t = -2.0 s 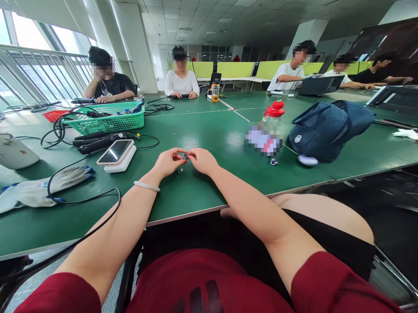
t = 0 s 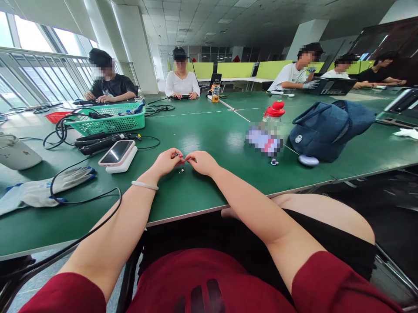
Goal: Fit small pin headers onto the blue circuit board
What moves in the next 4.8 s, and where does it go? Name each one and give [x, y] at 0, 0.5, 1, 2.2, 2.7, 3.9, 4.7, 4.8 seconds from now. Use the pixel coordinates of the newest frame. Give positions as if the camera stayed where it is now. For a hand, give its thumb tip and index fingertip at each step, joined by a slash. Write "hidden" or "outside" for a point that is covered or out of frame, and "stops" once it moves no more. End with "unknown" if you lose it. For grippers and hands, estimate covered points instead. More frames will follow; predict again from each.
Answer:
small pin header: [183, 170] [183, 170] [182, 170] [185, 160] hidden hidden hidden hidden
left hand: [180, 156]/[180, 156] [170, 155]/[171, 155] [177, 156]/[178, 156] [186, 165]/[184, 160] [186, 166]/[183, 161] [183, 165]/[181, 159] [187, 168]/[184, 161] [187, 167]/[184, 161]
right hand: [190, 160]/[185, 162] [189, 161]/[185, 162] [184, 170]/[182, 167] [186, 161]/[186, 162] [186, 161]/[185, 163] [187, 161]/[187, 164] [183, 161]/[184, 163] [183, 161]/[184, 163]

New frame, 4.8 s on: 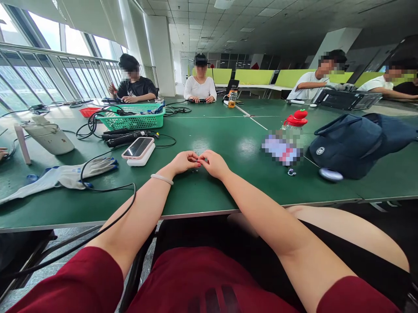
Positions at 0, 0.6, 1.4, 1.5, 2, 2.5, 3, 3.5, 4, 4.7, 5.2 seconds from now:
small pin header: [196, 171] [196, 171] [196, 171] [196, 171] [196, 171] [196, 171] [196, 171] hidden hidden [201, 166] [205, 161]
left hand: [202, 167]/[198, 161] [200, 163]/[197, 157] [198, 160]/[194, 155] [200, 159]/[195, 155] [203, 156]/[198, 155] [202, 153]/[196, 155] [202, 153]/[197, 156] [199, 150]/[194, 153] [201, 152]/[195, 154] [203, 160]/[198, 156] [203, 162]/[199, 158]
right hand: [198, 161]/[199, 163] [199, 158]/[201, 159] [195, 169]/[194, 171] [197, 163]/[197, 165] [203, 154]/[202, 155] [202, 153]/[201, 155] [203, 154]/[200, 155] [196, 172]/[195, 170] [200, 166]/[200, 169] [206, 164]/[205, 167] [209, 160]/[208, 163]

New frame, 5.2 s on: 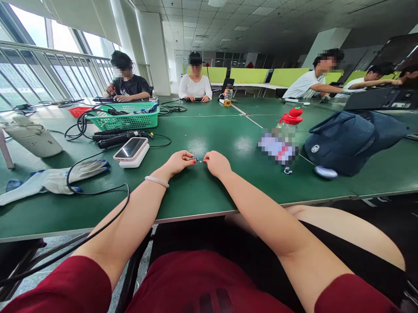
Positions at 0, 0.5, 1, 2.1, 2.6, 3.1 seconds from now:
left hand: [199, 162]/[194, 158] [200, 166]/[195, 160] [199, 159]/[195, 156] [159, 155]/[161, 153] [163, 152]/[165, 151] [195, 152]/[196, 150]
right hand: [205, 160]/[204, 163] [199, 158]/[198, 161] [199, 158]/[198, 156] [199, 160]/[198, 163] stops

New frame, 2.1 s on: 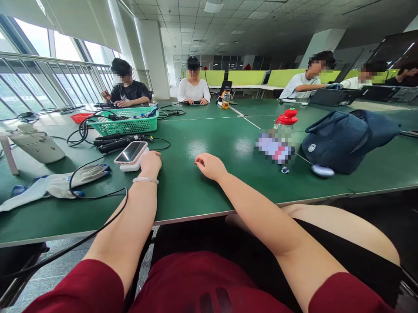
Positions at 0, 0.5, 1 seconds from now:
left hand: [158, 158]/[160, 156] [162, 155]/[164, 154] [193, 155]/[194, 152]

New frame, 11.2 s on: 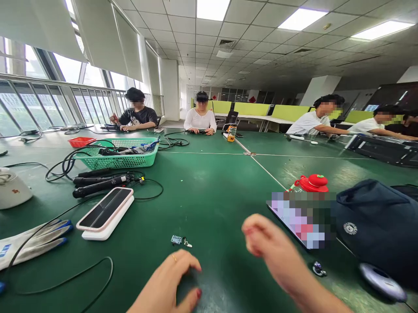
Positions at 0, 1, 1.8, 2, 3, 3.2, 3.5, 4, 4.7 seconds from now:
small blue circuit board: [176, 239] hidden [191, 225] [191, 224] [189, 222] [193, 223] [194, 224] stops
left hand: [184, 277]/[196, 259] [187, 227]/[197, 219] [191, 223]/[197, 220] [193, 226]/[197, 218] [191, 222]/[195, 215] [194, 225]/[197, 218] [195, 227]/[198, 219] stops
right hand: [228, 236]/[226, 234] [193, 235]/[192, 231] [195, 225]/[195, 225] [197, 223]/[195, 224] [195, 225]/[193, 226] stops

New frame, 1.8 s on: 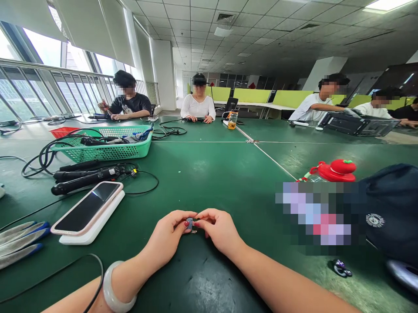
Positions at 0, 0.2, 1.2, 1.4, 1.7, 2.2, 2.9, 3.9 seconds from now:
left hand: [190, 220]/[197, 216] [193, 224]/[197, 214] [190, 219]/[195, 210] [194, 223]/[196, 214] [195, 225]/[198, 215] [195, 229]/[199, 215] stops

